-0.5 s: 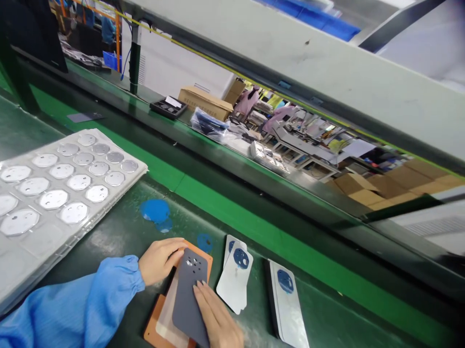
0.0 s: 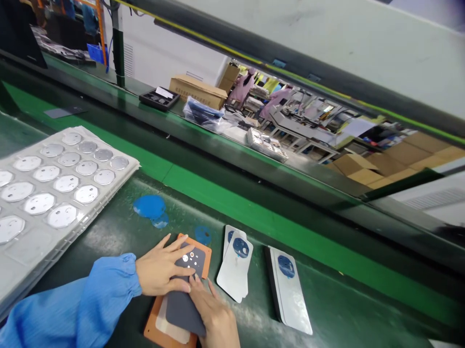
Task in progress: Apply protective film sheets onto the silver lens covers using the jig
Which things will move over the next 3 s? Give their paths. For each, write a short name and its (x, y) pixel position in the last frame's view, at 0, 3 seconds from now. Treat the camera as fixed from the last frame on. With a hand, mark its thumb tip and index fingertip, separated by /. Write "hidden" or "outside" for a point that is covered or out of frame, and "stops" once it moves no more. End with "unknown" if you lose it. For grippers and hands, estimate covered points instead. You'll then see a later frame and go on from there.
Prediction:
phone back panel with grey inner side: (186, 292) (330, 301)
left hand: (187, 287)/(196, 271) (201, 256)/(200, 254)
right hand: (202, 306)/(184, 282) (245, 297)/(232, 280)

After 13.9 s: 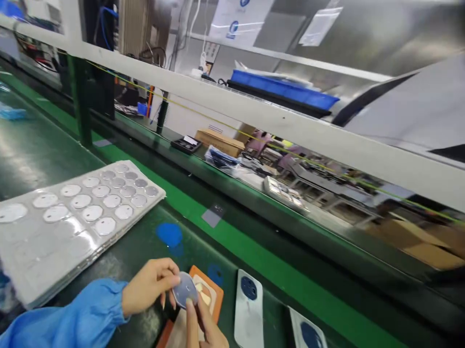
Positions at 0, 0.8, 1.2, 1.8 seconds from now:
round silver lens cover: (185, 290) (203, 293) stops
left hand: (181, 271)/(175, 275) (198, 297)/(209, 279) (199, 302)/(212, 282) (198, 302)/(209, 281)

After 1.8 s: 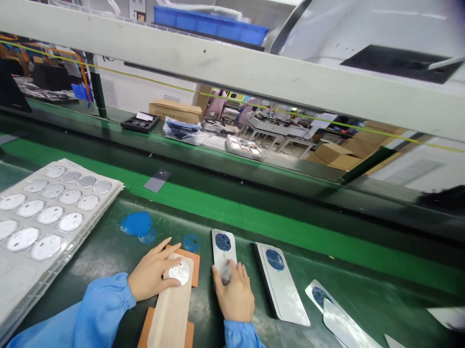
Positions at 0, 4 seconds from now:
left hand: (177, 285)/(184, 261) (164, 256)/(173, 249)

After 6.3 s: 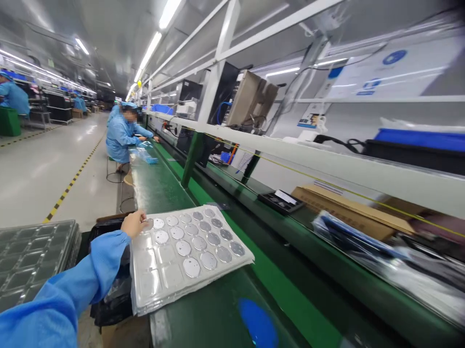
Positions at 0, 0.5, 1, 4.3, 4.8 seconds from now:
round blue protective film: outside outside outside (269, 316) (270, 312)

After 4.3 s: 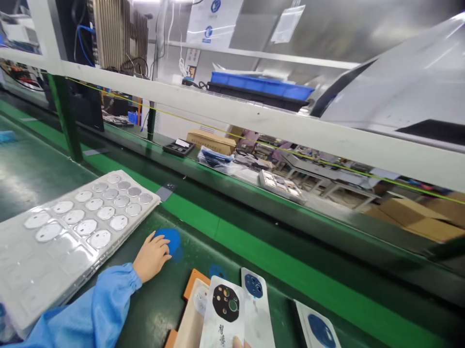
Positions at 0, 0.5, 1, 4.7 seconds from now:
phone back panel with grey inner side: hidden (224, 320) (211, 330) (332, 347)
round silver lens cover: (37, 220) hidden hidden (202, 299)
left hand: (172, 248)/(170, 252) (207, 264)/(204, 277) (190, 270)/(200, 269) (199, 294)/(197, 293)

